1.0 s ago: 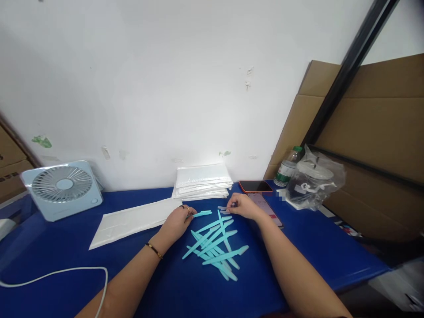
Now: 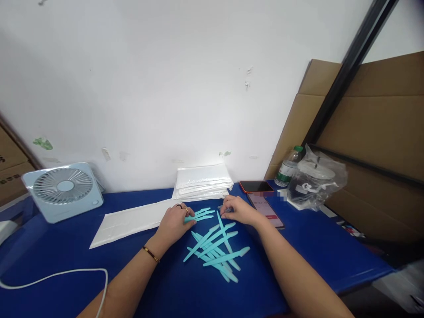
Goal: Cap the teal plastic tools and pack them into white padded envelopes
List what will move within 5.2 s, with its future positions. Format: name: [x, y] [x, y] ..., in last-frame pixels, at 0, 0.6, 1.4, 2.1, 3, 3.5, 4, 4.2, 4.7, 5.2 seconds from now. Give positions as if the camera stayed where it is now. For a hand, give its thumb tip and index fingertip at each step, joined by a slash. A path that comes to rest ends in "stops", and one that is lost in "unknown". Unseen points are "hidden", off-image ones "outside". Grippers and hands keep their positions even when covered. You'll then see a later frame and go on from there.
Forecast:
teal plastic razor: [199, 244] [200, 219] hidden hidden hidden hidden hidden hidden hidden hidden
teal plastic razor: [218, 234] [218, 234] [199, 218] hidden hidden hidden hidden hidden hidden hidden
teal plastic razor: [227, 244] [227, 244] [227, 244] [227, 244] [212, 229] [203, 220] [198, 219] [202, 223] [204, 225] hidden
teal plastic razor: hidden hidden hidden hidden [204, 253] [204, 253] [204, 253] [204, 253] [206, 251] [200, 222]
clear plastic cap: hidden hidden hidden hidden hidden [205, 209] [222, 206] stops
left hand: [195, 221]/[193, 218] [193, 220]/[192, 221] [192, 219]/[193, 217] [211, 249]/[209, 242] [199, 231]/[201, 225] [203, 217]/[201, 224] [198, 220]/[197, 224] [196, 224]/[196, 227] [205, 243]/[202, 243] [196, 227]/[196, 227]
right hand: [222, 218]/[222, 216] [225, 214]/[227, 214] [229, 216]/[226, 215] [227, 225]/[221, 228] [222, 219]/[219, 217] [205, 210]/[204, 206] [224, 203]/[226, 204] [226, 211]/[228, 210] [223, 253]/[221, 250] [227, 223]/[226, 223]

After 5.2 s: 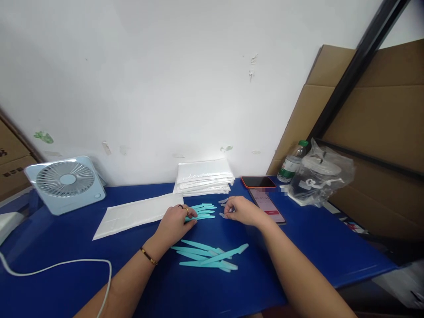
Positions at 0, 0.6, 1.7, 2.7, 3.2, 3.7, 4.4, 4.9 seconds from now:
teal plastic razor: [224, 255] [214, 238] hidden hidden hidden hidden hidden hidden
teal plastic razor: [203, 246] [203, 246] [201, 219] hidden hidden hidden hidden hidden
teal plastic razor: [196, 251] [196, 251] [196, 251] [202, 229] [192, 228] hidden hidden hidden
teal plastic razor: [208, 264] [208, 264] [208, 264] [208, 264] [209, 262] [205, 225] hidden hidden
teal plastic razor: hidden hidden [202, 260] [202, 260] [202, 260] [202, 260] [204, 228] [201, 209]
clear plastic cap: hidden hidden hidden hidden hidden hidden [215, 225] [217, 206]
left hand: [197, 221]/[197, 221] [210, 240]/[208, 242] [194, 223]/[192, 222] [194, 231]/[193, 233] [207, 267]/[203, 258] [197, 227]/[194, 229] [198, 230]/[194, 233] [193, 212]/[187, 222]
right hand: [228, 217]/[227, 218] [233, 244]/[230, 239] [226, 217]/[227, 216] [215, 229]/[215, 226] [225, 214]/[225, 217] [222, 224]/[223, 224] [218, 227]/[217, 225] [220, 201]/[220, 204]

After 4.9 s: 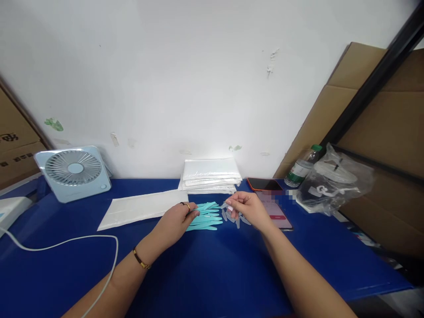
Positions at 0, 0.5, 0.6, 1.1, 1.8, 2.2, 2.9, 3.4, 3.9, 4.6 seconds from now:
teal plastic razor: [207, 208] [208, 213] [208, 214] [206, 245] stops
teal plastic razor: hidden hidden hidden hidden hidden [204, 218] [208, 221] [202, 237] stops
clear plastic cap: [224, 206] [218, 211] [217, 212] [225, 246] stops
clear plastic cap: hidden hidden hidden hidden hidden [226, 204] [219, 216] [218, 233] stops
clear plastic cap: hidden hidden hidden hidden hidden hidden hidden [229, 222] [219, 223] [217, 228]
left hand: [199, 211]/[193, 220] [203, 214]/[199, 223] [204, 218]/[200, 226] [204, 235]/[206, 231] [197, 220]/[195, 222] [194, 217]/[194, 222] [197, 223]/[197, 230] [196, 227]/[196, 227] [197, 226]/[196, 229] [193, 218]/[192, 220]
right hand: [228, 202]/[227, 204] [219, 204]/[221, 211] [218, 210]/[220, 216] [231, 213]/[225, 212] [228, 216]/[227, 217] [226, 206]/[223, 203] [221, 218]/[218, 217] [235, 225]/[233, 225] [223, 225]/[223, 225] [240, 219]/[240, 217]

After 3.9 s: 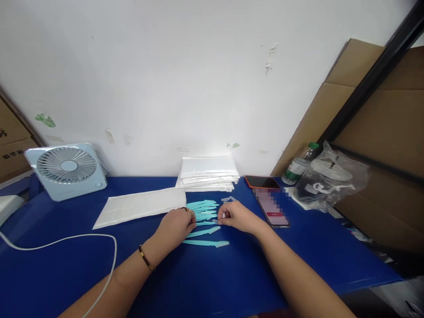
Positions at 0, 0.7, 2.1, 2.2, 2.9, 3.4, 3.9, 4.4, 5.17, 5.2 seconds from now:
teal plastic razor: [205, 223] [197, 230] [197, 230] [197, 230] [197, 230] [197, 230] hidden hidden hidden hidden
teal plastic razor: hidden hidden [203, 205] [203, 205] [202, 206] [203, 206] [206, 221] hidden hidden hidden
clear plastic cap: hidden hidden [221, 202] [221, 203] [219, 203] [217, 204] [219, 221] hidden hidden hidden
clear plastic cap: hidden hidden hidden hidden hidden hidden hidden [233, 219] [217, 219] [217, 219]
left hand: [195, 224]/[193, 227] [191, 216]/[190, 218] [192, 208]/[189, 215] [192, 208]/[188, 215] [191, 207]/[187, 215] [191, 208]/[187, 216] [197, 221]/[192, 228] [196, 226]/[201, 222] [202, 242]/[211, 226] [202, 244]/[211, 227]
right hand: [220, 223]/[220, 222] [238, 216]/[238, 214] [227, 205]/[224, 207] [226, 205]/[223, 208] [225, 206]/[223, 209] [224, 206]/[221, 209] [234, 210]/[230, 207] [236, 219]/[232, 218] [221, 220]/[220, 218] [220, 222]/[219, 219]

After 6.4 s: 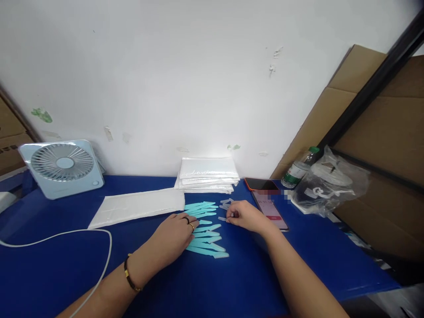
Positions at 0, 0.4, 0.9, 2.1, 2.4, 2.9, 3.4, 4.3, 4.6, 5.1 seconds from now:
clear plastic cap: [223, 219] [219, 216] [217, 218] [212, 224] [215, 224] [215, 224] [215, 224] hidden hidden hidden
clear plastic cap: hidden hidden hidden hidden hidden [228, 211] [229, 217] [214, 218] [217, 216] hidden
left hand: [195, 234]/[200, 229] [196, 238]/[195, 239] [195, 241]/[199, 236] [200, 262]/[211, 229] [200, 257]/[208, 223] [203, 262]/[210, 226] unknown
right hand: [228, 220]/[229, 221] [224, 217]/[223, 217] [221, 220]/[220, 220] [216, 227]/[215, 226] [241, 205]/[236, 205] [233, 212]/[230, 214] [233, 218]/[229, 216] [219, 220]/[216, 217] [246, 209]/[238, 208] [234, 212]/[232, 213]

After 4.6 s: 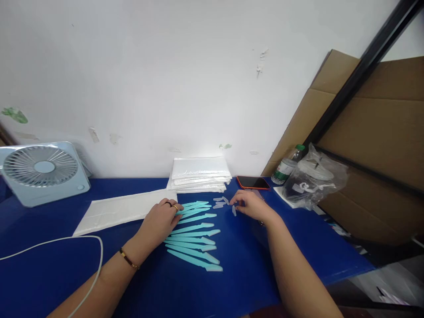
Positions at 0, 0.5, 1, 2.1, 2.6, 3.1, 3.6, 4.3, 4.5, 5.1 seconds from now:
teal plastic razor: hidden [194, 209] [193, 206] [199, 218] hidden hidden hidden hidden hidden hidden
clear plastic cap: hidden [219, 205] [215, 205] [211, 217] hidden hidden hidden hidden hidden hidden
clear plastic cap: hidden hidden hidden hidden [215, 206] [212, 209] [208, 214] [213, 220] stops
left hand: [183, 214]/[185, 211] [181, 213]/[179, 218] [178, 203]/[177, 210] [187, 223]/[187, 223] [184, 214]/[182, 217] [185, 214]/[182, 217] [188, 216]/[186, 221] [187, 211]/[184, 216] [183, 206]/[181, 212] [183, 206]/[181, 212]
right hand: [239, 207]/[231, 206] [227, 210]/[225, 211] [222, 206]/[220, 206] [222, 208]/[219, 207] [218, 207]/[216, 209] [215, 209]/[212, 211] [213, 209]/[208, 209] [225, 206]/[218, 204] [224, 196]/[224, 193] [216, 199]/[216, 200]

